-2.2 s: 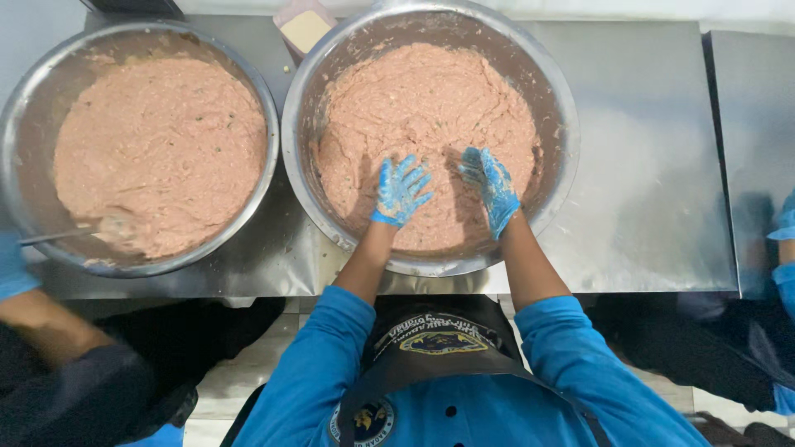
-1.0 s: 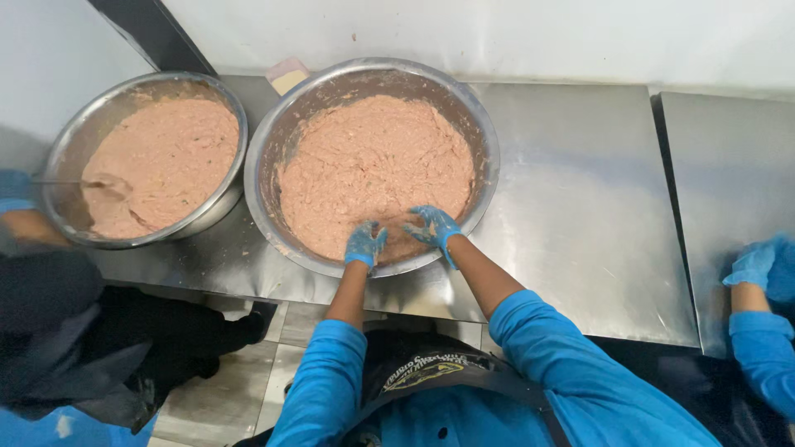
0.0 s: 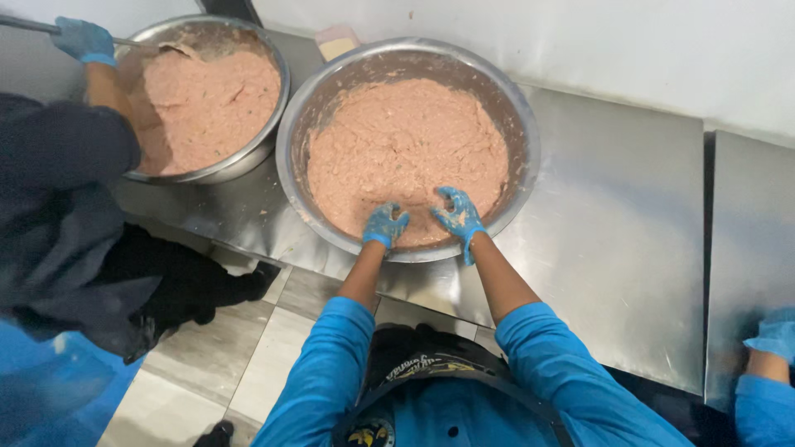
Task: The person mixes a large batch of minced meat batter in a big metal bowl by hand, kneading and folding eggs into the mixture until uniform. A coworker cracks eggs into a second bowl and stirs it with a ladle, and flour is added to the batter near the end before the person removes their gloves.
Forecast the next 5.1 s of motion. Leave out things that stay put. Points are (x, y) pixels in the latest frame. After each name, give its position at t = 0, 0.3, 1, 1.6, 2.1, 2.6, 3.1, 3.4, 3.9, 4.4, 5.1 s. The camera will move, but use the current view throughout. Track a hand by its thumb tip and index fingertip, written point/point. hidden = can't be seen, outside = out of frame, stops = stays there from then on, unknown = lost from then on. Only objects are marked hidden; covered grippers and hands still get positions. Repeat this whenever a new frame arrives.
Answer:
left hand: (413, 209)/(400, 198) (409, 209)/(398, 201) (406, 205)/(397, 200) (371, 167)/(400, 165) (380, 176)/(402, 174) (412, 209)/(414, 205) (417, 196)/(415, 203) (414, 193)/(411, 198) (424, 196)/(424, 196) (428, 219)/(420, 203) (412, 182)/(411, 181)
right hand: (423, 205)/(432, 181) (423, 204)/(434, 177) (425, 202)/(438, 178) (487, 158)/(459, 150) (451, 166)/(433, 160) (411, 196)/(404, 192) (416, 194)/(407, 194) (418, 191)/(414, 191) (431, 164)/(417, 163) (409, 139)/(405, 140) (396, 171)/(387, 163)

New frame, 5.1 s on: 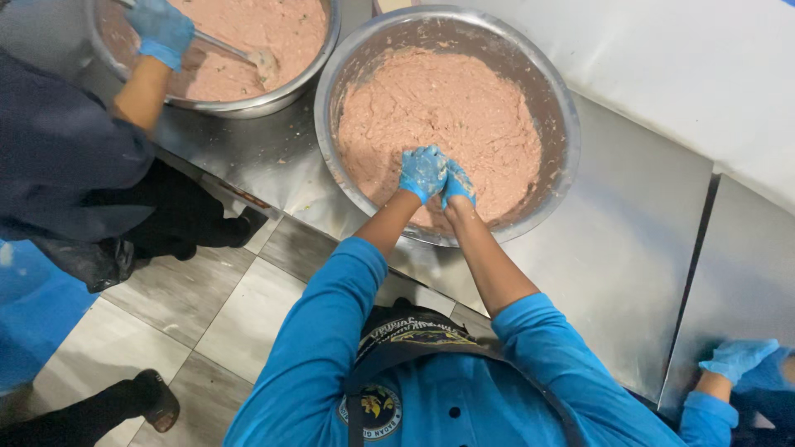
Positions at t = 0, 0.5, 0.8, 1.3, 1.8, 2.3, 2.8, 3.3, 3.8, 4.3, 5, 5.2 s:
blue disposable gloves: hidden hidden hidden hidden (462, 170) (422, 93) (391, 129) (432, 126) (456, 140) (450, 165) (442, 161) (458, 154)
left hand: (445, 163)/(442, 161) (461, 156)/(459, 157) (462, 160)/(462, 157) (470, 144)/(468, 145) (465, 116)/(464, 103) (451, 70)/(450, 63) (419, 109)/(418, 109) (453, 131)/(450, 134) (469, 140)/(468, 139) (457, 163)/(458, 169) (437, 165)/(441, 163) (452, 159)/(453, 156)
right hand: (439, 150)/(431, 139) (460, 151)/(461, 132) (451, 156)/(439, 145) (460, 163)/(448, 155) (491, 212)/(478, 197) (488, 199)/(482, 187) (400, 148)/(402, 131) (455, 148)/(456, 138) (481, 132)/(481, 123) (461, 139)/(464, 133) (473, 149)/(474, 147) (481, 156)/(481, 153)

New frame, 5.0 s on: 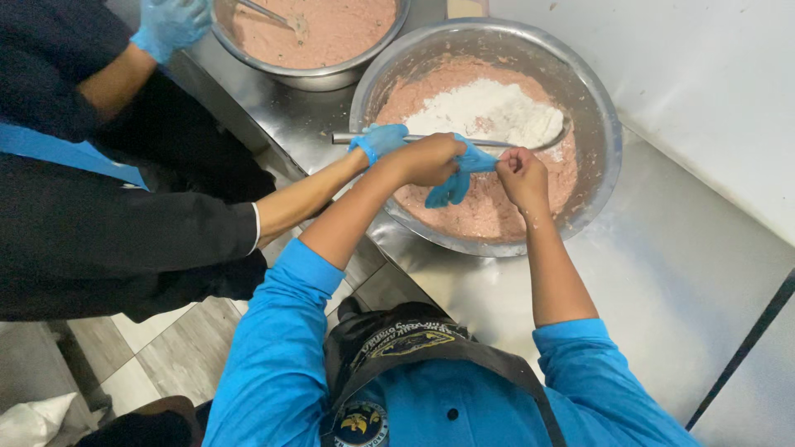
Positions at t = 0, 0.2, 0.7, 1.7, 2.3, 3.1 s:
blue disposable gloves: (462, 166) (478, 162) (479, 168) (460, 151) (456, 147) (503, 150)
left hand: (451, 166)/(457, 166) (463, 161)/(465, 160) (480, 163)/(485, 157) (450, 139)/(438, 106) (457, 144)/(448, 109) (307, 234)/(315, 235)
right hand: (501, 164)/(503, 163) (506, 172)/(507, 170) (493, 170)/(494, 155) (486, 149)/(482, 140) (469, 152)/(470, 143) (529, 137)/(528, 129)

